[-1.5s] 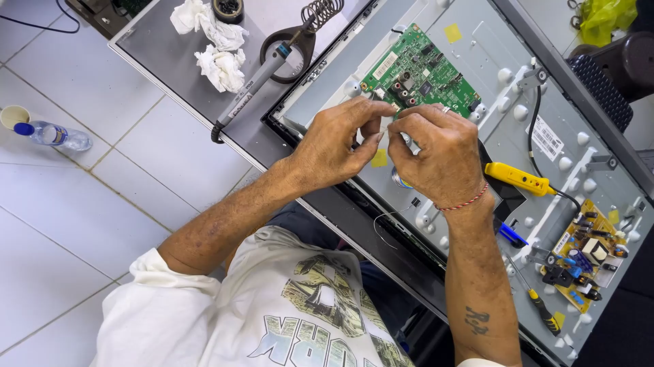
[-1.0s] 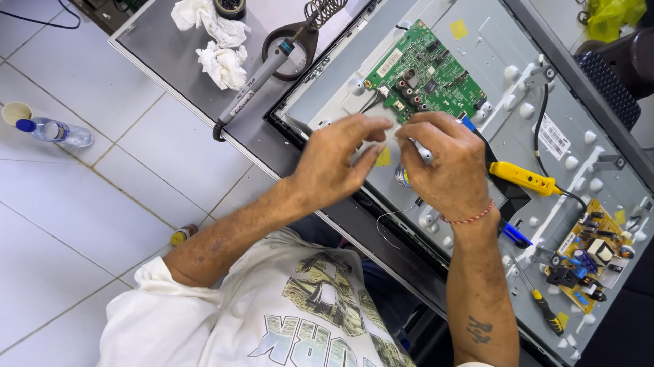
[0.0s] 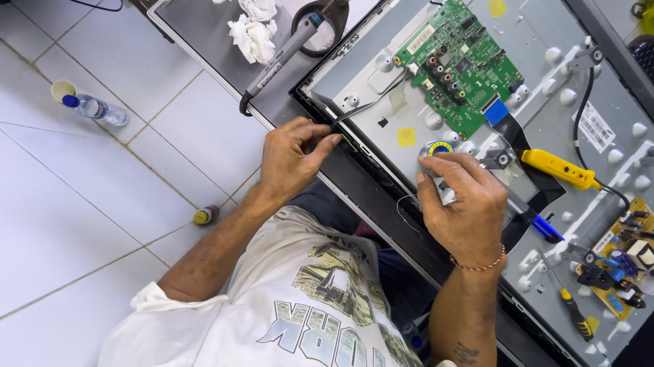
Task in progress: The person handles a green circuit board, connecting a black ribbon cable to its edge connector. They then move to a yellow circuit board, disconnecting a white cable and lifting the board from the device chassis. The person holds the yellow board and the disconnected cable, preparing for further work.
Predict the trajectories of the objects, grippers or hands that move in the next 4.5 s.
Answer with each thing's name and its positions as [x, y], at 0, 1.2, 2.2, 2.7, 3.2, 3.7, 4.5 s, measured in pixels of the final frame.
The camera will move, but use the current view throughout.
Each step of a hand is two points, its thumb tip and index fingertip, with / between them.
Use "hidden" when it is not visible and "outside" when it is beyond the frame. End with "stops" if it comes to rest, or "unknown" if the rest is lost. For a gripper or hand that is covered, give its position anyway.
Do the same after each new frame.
green circuit board: [458, 67] [458, 67] [457, 53] [585, 48] outside [555, 155] [560, 137]
small button board with thin cable: [342, 141] [369, 167] [375, 89] [517, 186] outside [577, 245] [426, 160]
black ribbon cable with blue ends: [547, 186] [547, 186] [547, 186] [547, 186] [547, 186] [557, 200] [572, 223]
left hand: [338, 137]/[331, 131] [359, 145]/[353, 124] [395, 58]/[398, 44] [490, 148]/[518, 98] [533, 172]/[556, 143] [521, 146]/[534, 125] [538, 107]/[549, 96]
right hand: [425, 170]/[420, 159] [345, 162]/[359, 159] [444, 85]/[450, 77] [599, 91]/[601, 62] outside [550, 213]/[580, 194] [608, 209]/[608, 198]

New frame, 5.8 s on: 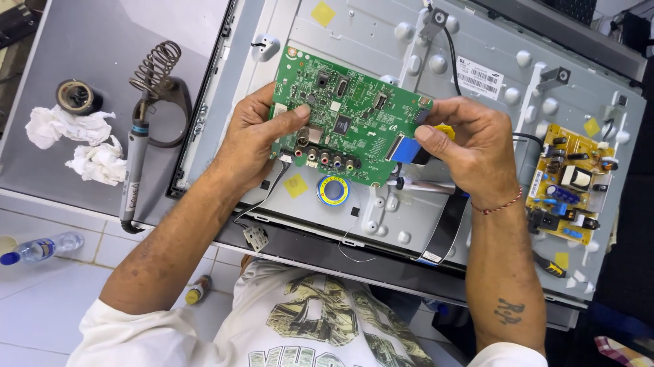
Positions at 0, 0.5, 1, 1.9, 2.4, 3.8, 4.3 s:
green circuit board: [347, 119] [351, 127] [350, 129] [352, 130] [344, 129] [326, 124] [312, 125]
small button board with thin cable: [255, 239] [257, 236] [256, 235] [250, 240] [241, 246] [236, 249] [229, 252]
black ribbon cable with blue ends: [456, 204] [457, 203] [455, 204] [444, 208] [422, 219] [395, 251] [378, 264]
left hand: [313, 115]/[314, 99] [308, 125]/[310, 106] [309, 128]/[313, 106] [310, 102]/[318, 94] [308, 112]/[318, 106] [306, 109]/[312, 98] [302, 113]/[309, 93]
right hand: [416, 129]/[420, 111] [421, 142]/[422, 123] [426, 140]/[428, 131] [430, 117]/[422, 120] [405, 122]/[420, 100] [326, 97]/[337, 69] [309, 95]/[311, 72]

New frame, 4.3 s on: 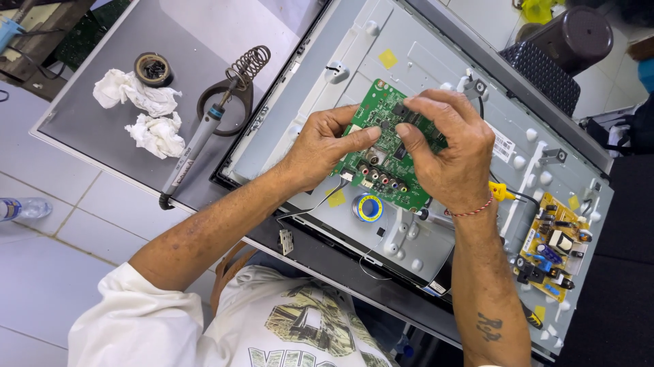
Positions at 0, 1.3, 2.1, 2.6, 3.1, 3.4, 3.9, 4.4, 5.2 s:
green circuit board: [390, 146] [392, 154] [393, 141] [392, 141] [389, 145] [388, 145] [393, 147] [396, 147] [413, 138]
black ribbon cable with blue ends: [446, 270] hidden [480, 214] [480, 215] [479, 214] [484, 215] [484, 219] [489, 220] [485, 211]
left hand: [387, 134]/[393, 119] [373, 136]/[384, 123] [372, 130]/[378, 123] [369, 126]/[378, 116] [367, 125]/[369, 125] [367, 125]/[367, 126] [372, 127]/[369, 122] [375, 125]/[369, 123] [390, 108]/[394, 105]
right hand: [399, 121]/[405, 104] [411, 128]/[419, 106] [389, 183]/[395, 178] [398, 179]/[394, 168] [390, 190]/[398, 172] [395, 199]/[407, 177] [532, 304]/[548, 297] [467, 285]/[476, 280] [495, 221]/[518, 208]

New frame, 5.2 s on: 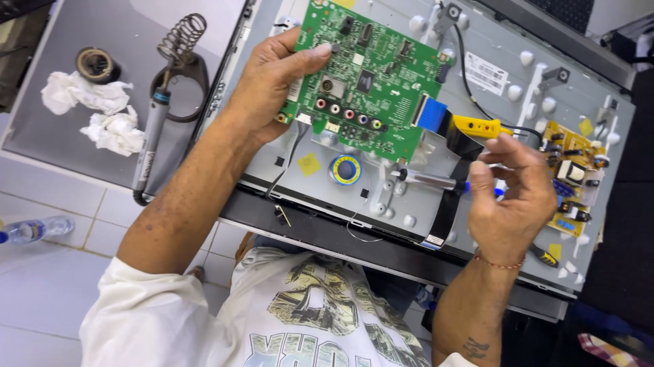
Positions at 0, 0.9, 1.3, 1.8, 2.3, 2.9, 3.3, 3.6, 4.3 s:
green circuit board: [366, 82] [369, 74] [359, 75] [356, 82] [351, 80] [348, 78] [353, 75] [349, 78] [342, 71]
small button board with thin cable: [282, 215] [263, 205] stops
black cable with white connector: [472, 98] [472, 98] [472, 98] [472, 98] [472, 98] [496, 90] [648, 95] [477, 115] [459, 133]
black ribbon cable with blue ends: [466, 151] [472, 162] [467, 161] [464, 152] [453, 209] stops
left hand: [331, 52]/[337, 47] [343, 43]/[337, 46] [335, 46]/[332, 46] [336, 54]/[334, 49] [330, 49]/[335, 30] [329, 45]/[337, 32] [333, 43]/[339, 27] [330, 43]/[333, 31] [313, 35]/[319, 18]
right hand: [479, 160]/[501, 140] [463, 158]/[468, 140] [454, 158]/[459, 138] [450, 152]/[454, 134] [463, 43]/[481, 14] [521, 40]/[529, 38] outside [457, 113]/[460, 109] [418, 118]/[420, 119]

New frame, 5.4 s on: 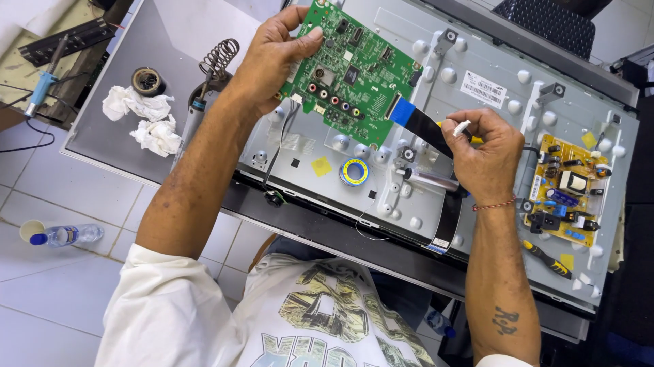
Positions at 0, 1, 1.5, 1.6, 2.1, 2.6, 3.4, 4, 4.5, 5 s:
green circuit board: [353, 75] [355, 99] [356, 101] [356, 100] [349, 101] stops
small button board with thin cable: [275, 197] [275, 197] [275, 197] [275, 197] [275, 197] [275, 197] [290, 203] [307, 206] stops
black cable with white connector: [490, 139] [467, 143] [467, 144] [466, 143] [459, 144] [454, 146] [466, 130] [467, 129] [470, 117] [469, 114]
left hand: [323, 33]/[331, 19] [333, 69]/[311, 46] [336, 81]/[304, 81] [336, 82]/[305, 81] [291, 95]/[286, 74] [269, 212]/[250, 202] [303, 207]/[286, 204] [314, 218]/[303, 203] [310, 216]/[298, 205] [308, 215]/[297, 203]
right hand: [448, 121]/[451, 122] [427, 134]/[429, 129] [426, 136]/[427, 131] [426, 136]/[427, 131] [423, 142]/[424, 131] [421, 150]/[420, 138] [429, 122]/[430, 116] [450, 100]/[448, 100] [444, 104]/[438, 103] [440, 102]/[435, 103]

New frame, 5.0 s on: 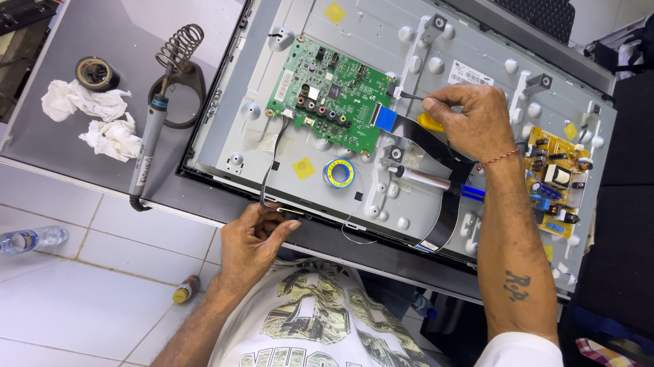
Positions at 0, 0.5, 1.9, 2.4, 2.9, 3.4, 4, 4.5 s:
small button board with thin cable: [290, 214] [292, 214] [292, 213] [283, 216] [283, 215] [277, 214] [264, 217] [241, 211]
black cable with white connector: [458, 110] [460, 111] [445, 152] stops
left hand: [292, 221]/[280, 209] [292, 224]/[280, 208] [293, 219]/[278, 221] [289, 225]/[271, 219] [282, 219]/[269, 219] [274, 219]/[269, 213] [264, 214]/[262, 208] [236, 206]/[237, 207]
right hand: [430, 98]/[424, 99] [432, 101]/[425, 102] [503, 246]/[500, 219] [406, 278]/[411, 272] [380, 267]/[381, 264] [371, 271]/[377, 267] [374, 267]/[373, 263] [370, 271]/[373, 267]

